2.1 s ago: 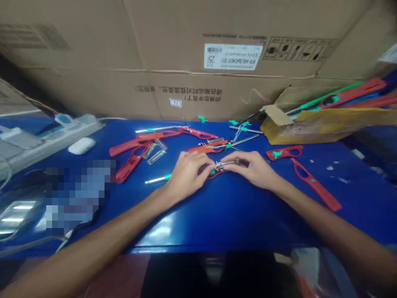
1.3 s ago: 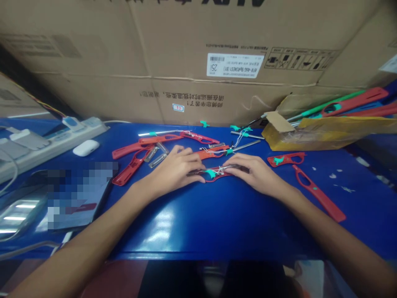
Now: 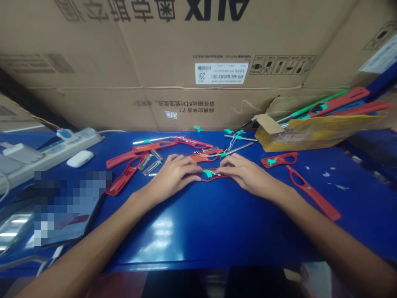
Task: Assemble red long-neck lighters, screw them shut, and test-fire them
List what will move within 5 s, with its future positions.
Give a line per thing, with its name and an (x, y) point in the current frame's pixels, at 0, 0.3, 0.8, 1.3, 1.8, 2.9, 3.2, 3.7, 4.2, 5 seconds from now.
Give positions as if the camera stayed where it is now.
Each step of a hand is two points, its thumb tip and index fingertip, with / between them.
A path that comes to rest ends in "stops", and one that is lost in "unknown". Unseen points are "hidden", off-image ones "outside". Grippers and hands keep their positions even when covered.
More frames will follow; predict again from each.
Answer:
red lighter shell half: (196, 144) (196, 144) (196, 144) (196, 144) (197, 145) (222, 155) (224, 165) (221, 173) stops
left hand: (201, 179)/(203, 173) (199, 178)/(200, 169) (196, 171)/(197, 172) (194, 164)/(193, 162) (182, 156)/(195, 147) (211, 151)/(209, 154) (185, 149)/(188, 143) (199, 174)/(202, 171) (199, 175)/(200, 172) (201, 173)/(201, 172)
right hand: (226, 172)/(214, 174) (226, 172)/(215, 173) (221, 179)/(212, 175) (228, 166)/(219, 160) (254, 142)/(248, 142) (223, 167)/(222, 147) (232, 172)/(226, 163) (230, 179)/(223, 170) (229, 180)/(222, 170) (229, 178)/(226, 171)

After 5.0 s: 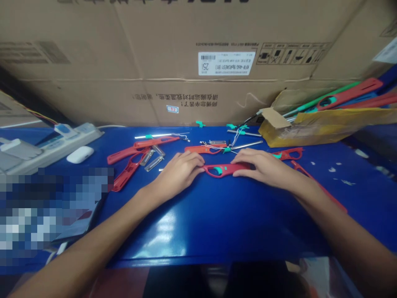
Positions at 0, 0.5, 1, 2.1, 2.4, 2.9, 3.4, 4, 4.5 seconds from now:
red long-neck lighter: (217, 171) (216, 171) (213, 161) (216, 163) (220, 169) (208, 161) (208, 154) (210, 160) (225, 153)
red lighter shell half: (226, 169) (225, 168) (220, 159) (223, 163) (226, 170) (217, 162) (217, 153) (216, 160) hidden
left hand: (205, 169)/(205, 168) (205, 170)/(206, 169) (205, 169)/(208, 154) (204, 162)/(212, 155) (209, 167)/(217, 160) (194, 156)/(204, 149) (203, 156)/(204, 149) (209, 161)/(210, 154) (192, 144)/(191, 161)
right hand: (234, 173)/(230, 166) (234, 171)/(229, 165) (232, 163)/(230, 158) (232, 164)/(227, 163) (229, 170)/(229, 168) (225, 158)/(231, 174) (227, 161)/(223, 154) (210, 169)/(220, 165) (228, 147)/(234, 164)

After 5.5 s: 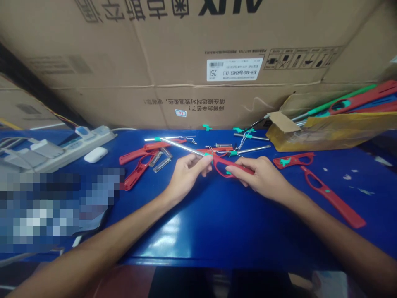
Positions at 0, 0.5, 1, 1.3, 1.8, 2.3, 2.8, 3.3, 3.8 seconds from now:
red long-neck lighter: (223, 166) (220, 159) (208, 153) (198, 162) (189, 158) (195, 162) (191, 157) (197, 152) (197, 153)
left hand: (213, 158)/(210, 168) (223, 163)/(225, 163) (212, 154)/(219, 150) (210, 153)/(220, 154) (202, 143)/(214, 143) (207, 149)/(212, 148) (215, 165)/(213, 149) (222, 175)/(210, 155) (224, 174)/(212, 158)
right hand: (227, 169)/(237, 181) (222, 172)/(228, 173) (234, 166)/(232, 160) (221, 178)/(220, 167) (222, 167)/(220, 181) (216, 197)/(210, 176) (221, 190)/(219, 171) (218, 193)/(221, 173) (222, 190)/(225, 178)

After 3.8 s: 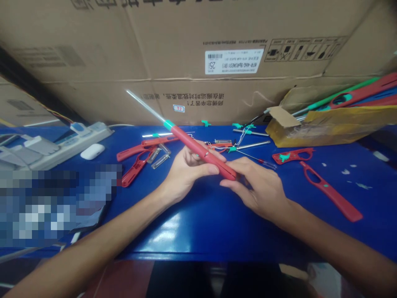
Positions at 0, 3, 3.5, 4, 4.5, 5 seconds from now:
red long-neck lighter: (195, 147) (199, 183) (199, 183) (193, 184) (195, 182) (203, 181)
left hand: (222, 168)/(210, 153) (202, 189)/(211, 186) (201, 190)/(212, 184) (190, 189)/(207, 182) (194, 188)/(210, 180) (196, 187)/(218, 192)
right hand: (221, 185)/(223, 172) (367, 182)/(368, 184) (365, 176)/(381, 188) (297, 196)/(292, 198) (248, 212)/(244, 210) (228, 225)/(220, 226)

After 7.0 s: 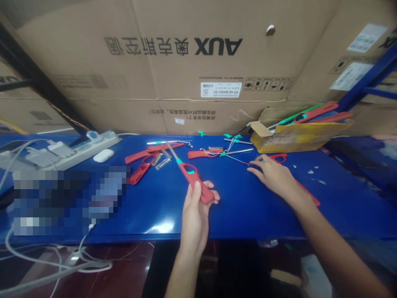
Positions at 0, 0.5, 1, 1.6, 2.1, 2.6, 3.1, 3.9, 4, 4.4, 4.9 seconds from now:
red long-neck lighter: (190, 175) (197, 171) (197, 172) (198, 171) (198, 172) (198, 173) (201, 173) stops
screwdriver with purple-red handle: (249, 165) (272, 196) (243, 194) (239, 196) (238, 197) (233, 222) (247, 212) (245, 202) (245, 202) (243, 201) (234, 192)
left hand: (201, 179)/(204, 179) (198, 179)/(208, 186) (197, 179)/(208, 190) (199, 178)/(209, 192) (198, 177)/(208, 188) (202, 179)/(207, 192) (211, 181)/(209, 189) (208, 178)/(211, 192) (208, 178)/(211, 193) (207, 177)/(213, 191) (199, 177)/(212, 190)
right hand: (251, 166)/(251, 164) (284, 190)/(283, 185) (256, 191)/(255, 177) (248, 194)/(248, 180) (248, 198)/(247, 181) (233, 230)/(224, 216) (256, 219)/(255, 207) (256, 205)/(254, 193) (257, 205)/(254, 193) (255, 202)/(255, 185) (238, 195)/(244, 166)

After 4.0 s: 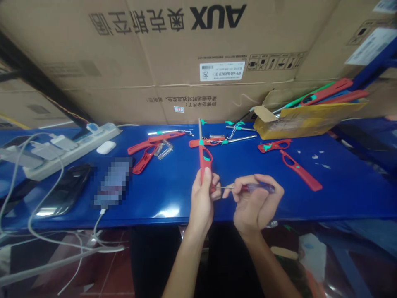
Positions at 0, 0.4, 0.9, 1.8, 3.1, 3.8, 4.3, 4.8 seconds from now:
screwdriver with purple-red handle: (247, 187) (245, 186) (236, 177) (236, 174) (242, 181) stops
left hand: (209, 166)/(213, 180) (209, 165)/(215, 178) (200, 165)/(214, 177) (200, 165)/(213, 176) (199, 166)/(213, 175) (200, 167)/(211, 171) stops
right hand: (259, 189)/(257, 178) (257, 187)/(258, 170) (240, 180)/(246, 151) (249, 172)/(247, 153) (255, 179)/(256, 164) (247, 178)/(255, 167) (256, 176)/(255, 161) (244, 178)/(250, 167)

